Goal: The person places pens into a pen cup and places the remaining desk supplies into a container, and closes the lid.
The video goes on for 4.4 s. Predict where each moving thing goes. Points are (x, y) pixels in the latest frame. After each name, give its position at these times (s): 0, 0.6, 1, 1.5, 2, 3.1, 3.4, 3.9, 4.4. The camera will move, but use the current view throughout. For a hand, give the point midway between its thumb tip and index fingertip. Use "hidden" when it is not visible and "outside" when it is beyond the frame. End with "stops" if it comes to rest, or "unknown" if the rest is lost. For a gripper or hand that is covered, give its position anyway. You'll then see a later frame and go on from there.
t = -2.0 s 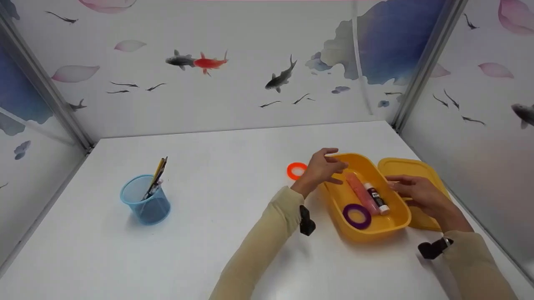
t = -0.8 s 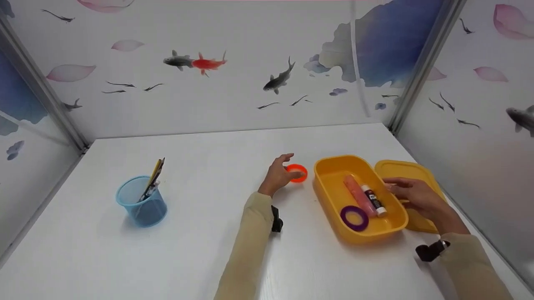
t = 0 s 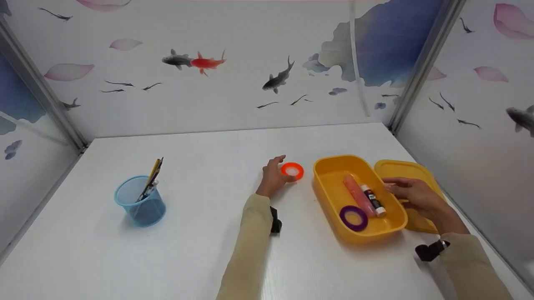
orange tape roll: (292, 171) (292, 171) (292, 171) (295, 174) (291, 171) (321, 162) (332, 170) (342, 182) (338, 197)
left hand: (294, 167) (293, 169) (294, 169) (298, 171) (295, 171) (325, 165) (335, 172) (344, 178) (341, 174)

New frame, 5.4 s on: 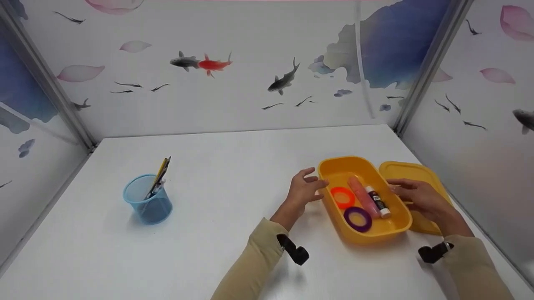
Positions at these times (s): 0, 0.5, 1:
left hand: (325, 175) (332, 188) (333, 190)

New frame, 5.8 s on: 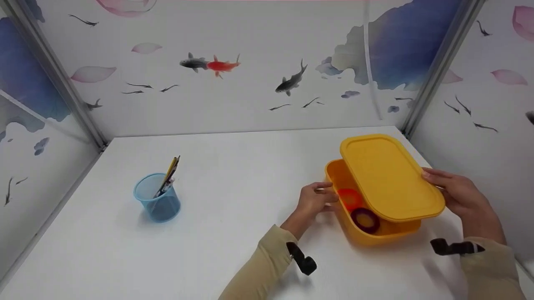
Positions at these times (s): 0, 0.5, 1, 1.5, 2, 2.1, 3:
yellow container lid: hidden hidden (380, 181) (379, 185) (375, 191) (374, 192) (371, 196)
left hand: (339, 190) (341, 173) (347, 170) (345, 175) (343, 180) (342, 181) (340, 189)

